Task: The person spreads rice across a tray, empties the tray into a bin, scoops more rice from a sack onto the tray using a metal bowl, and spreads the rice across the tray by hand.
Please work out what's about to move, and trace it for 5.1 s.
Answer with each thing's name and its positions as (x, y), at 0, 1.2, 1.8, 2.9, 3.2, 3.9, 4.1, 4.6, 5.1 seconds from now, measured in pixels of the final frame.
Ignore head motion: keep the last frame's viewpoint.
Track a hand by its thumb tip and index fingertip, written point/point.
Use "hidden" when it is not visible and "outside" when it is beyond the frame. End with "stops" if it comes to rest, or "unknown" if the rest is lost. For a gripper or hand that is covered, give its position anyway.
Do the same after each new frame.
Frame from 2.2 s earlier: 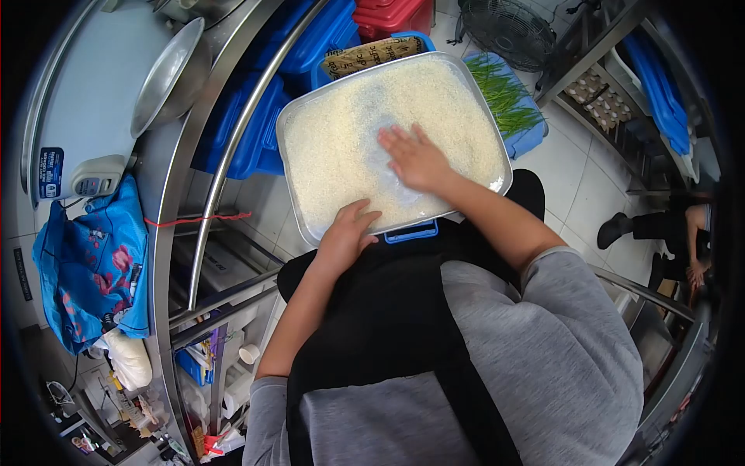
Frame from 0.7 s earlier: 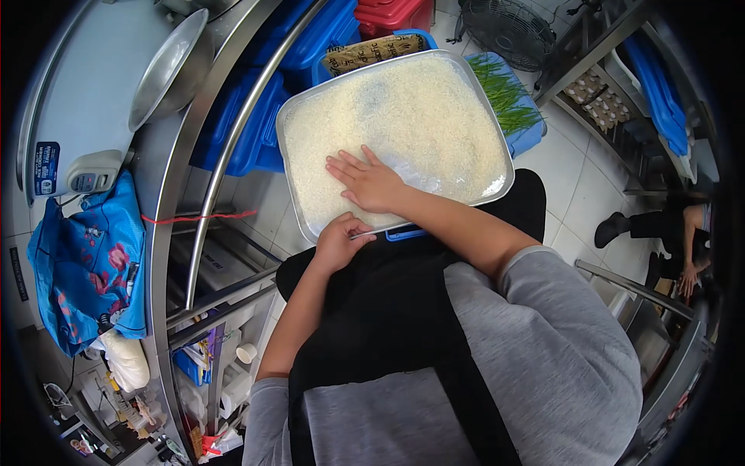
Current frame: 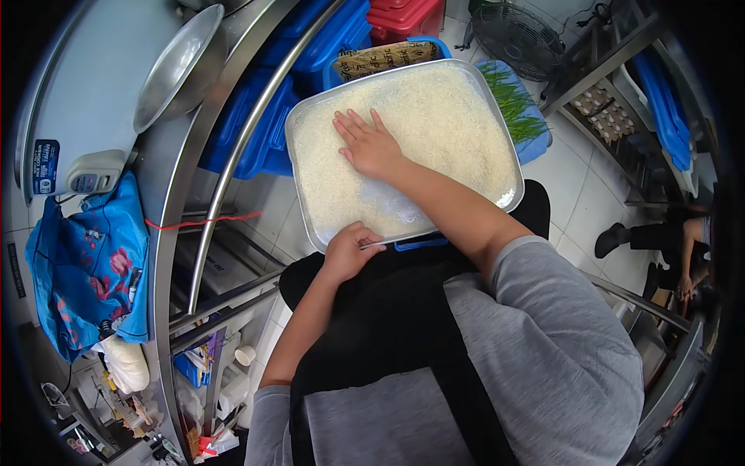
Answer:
right hand: (343, 149)/(337, 121) (402, 113)/(407, 86) (369, 187)/(357, 158) (370, 141)/(377, 110) unknown

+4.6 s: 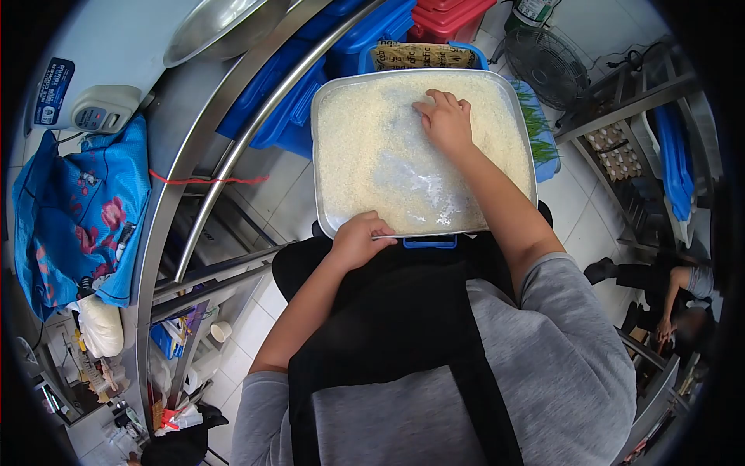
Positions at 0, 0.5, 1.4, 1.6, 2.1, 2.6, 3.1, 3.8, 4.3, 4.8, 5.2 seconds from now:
right hand: (426, 116)/(418, 105) (419, 103)/(416, 102) (347, 130)/(349, 99) (373, 149)/(372, 119) (355, 114)/(357, 87) (432, 112)/(443, 87) (382, 113)/(394, 87) (369, 118)/(376, 90) unknown

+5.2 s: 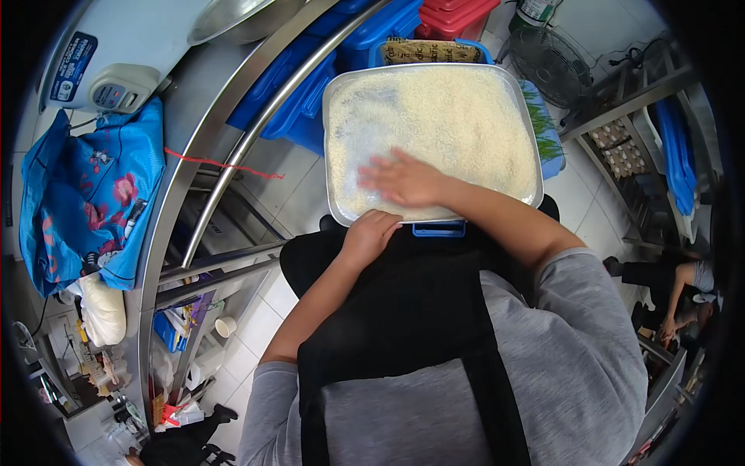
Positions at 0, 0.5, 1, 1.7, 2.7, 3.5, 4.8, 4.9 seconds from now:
rectangular metal tray: (432, 143) (431, 144) (431, 142) (431, 139) (514, 127) (477, 93) (426, 113) (425, 112)
left hand: (399, 227)/(400, 219) (400, 226)/(400, 219) (399, 227)/(398, 221) (383, 201)/(384, 196) (419, 201)/(398, 177) (420, 203)/(404, 192) (322, 181)/(295, 164) (259, 191)/(210, 178)
right hand: (385, 194)/(363, 181) (460, 148)/(461, 119) (462, 131)/(466, 104) (431, 153)/(429, 131) (603, 150)/(597, 147) (551, 128)/(544, 88) (527, 139)/(523, 126) (525, 138)/(532, 122)

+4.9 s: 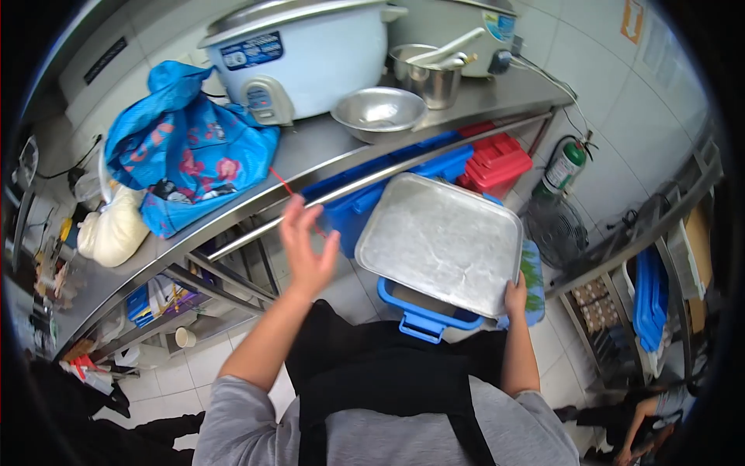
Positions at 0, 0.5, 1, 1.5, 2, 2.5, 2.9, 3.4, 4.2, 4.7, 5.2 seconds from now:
metal bowl: (380, 114) (380, 114) (395, 110) (397, 109) (144, 140) (175, 140) (202, 134) hidden hidden (229, 102) (228, 101)
blue woven rice sack: (191, 151) (193, 141) (192, 166) (166, 171) (172, 182) (167, 165) (196, 156) (190, 153) (192, 144) (190, 144) (196, 143)
left hand: (334, 233)/(317, 206) (195, 184)/(192, 166) (222, 253)/(233, 217) (165, 264)/(173, 239) (171, 240)/(176, 222) (168, 230)/(111, 193) (180, 211)/(164, 191) (169, 191)/(163, 177) (173, 174)/(140, 169) (191, 208)/(138, 202) (232, 226)/(167, 221)
right hand: (510, 281)/(520, 270) (456, 172)/(466, 165) (428, 92)/(404, 119) (420, 125)/(415, 124) (163, 114)/(131, 97) (171, 124)/(154, 117) (191, 122)/(173, 118) (179, 132)/(181, 122) (182, 122)/(185, 131) (223, 109)/(228, 120) (240, 88)/(244, 104)

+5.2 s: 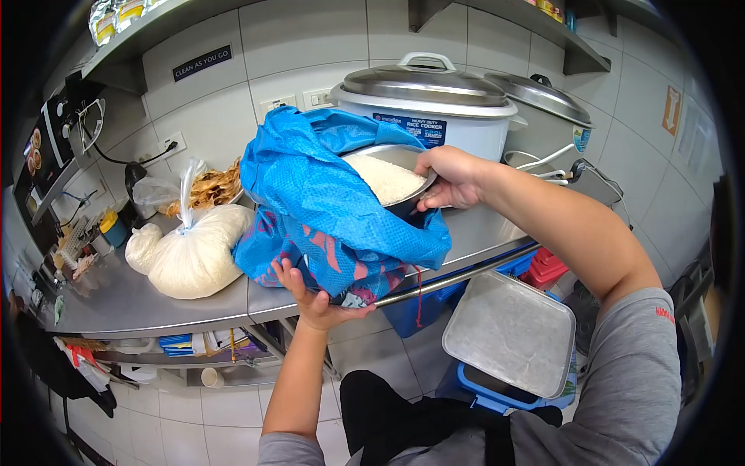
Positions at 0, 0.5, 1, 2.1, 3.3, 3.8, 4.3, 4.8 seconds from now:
metal bowl: (390, 177) (412, 155) (549, 226) (531, 311) (565, 330) (559, 325) (538, 303) (535, 302)
blue woven rice sack: (338, 207) (341, 209) (343, 204) (337, 228) (346, 247) stops
left hand: (375, 308)/(325, 294) (398, 303)/(362, 297) (368, 221)/(337, 204) (369, 220)/(336, 200) (368, 219)/(330, 200) stops
right hand: (417, 172)/(409, 187) (460, 150)/(445, 167) (580, 231)/(569, 243) (545, 323)/(539, 326) (581, 336)/(577, 339) (575, 329)/(572, 331) (555, 310)/(550, 313) (552, 309)/(548, 310)

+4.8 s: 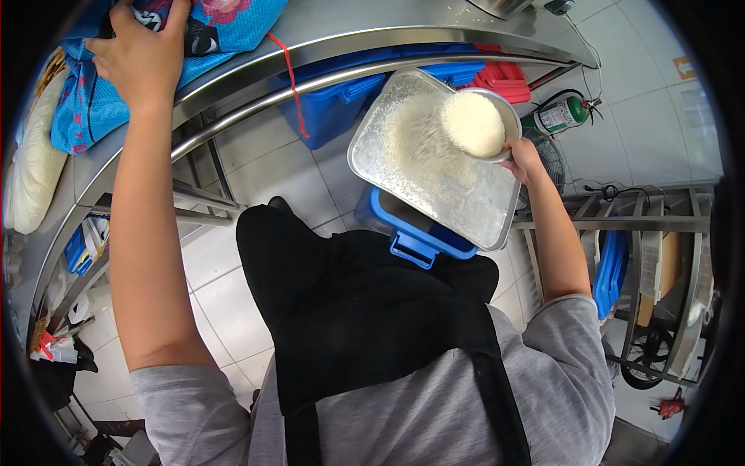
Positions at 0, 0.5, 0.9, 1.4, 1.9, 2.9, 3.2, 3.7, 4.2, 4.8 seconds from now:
metal bowl: (481, 125) (506, 139) (520, 159) (531, 170) (521, 157) (467, 106) (469, 118) (499, 135) (526, 148) (537, 166)
blue woven rice sack: (161, 52) (164, 52) (167, 50) (167, 48) (168, 49) (164, 50) (167, 49) (166, 45) (169, 41) (173, 36)
right hand: (505, 141)/(498, 140) (527, 156)/(523, 156) (542, 173)/(538, 174) (550, 182)/(548, 182) (543, 169)/(540, 167) (492, 110)/(487, 113) (496, 118)/(492, 121) (523, 136)/(522, 139) (551, 154)/(548, 157) (559, 177)/(565, 167)

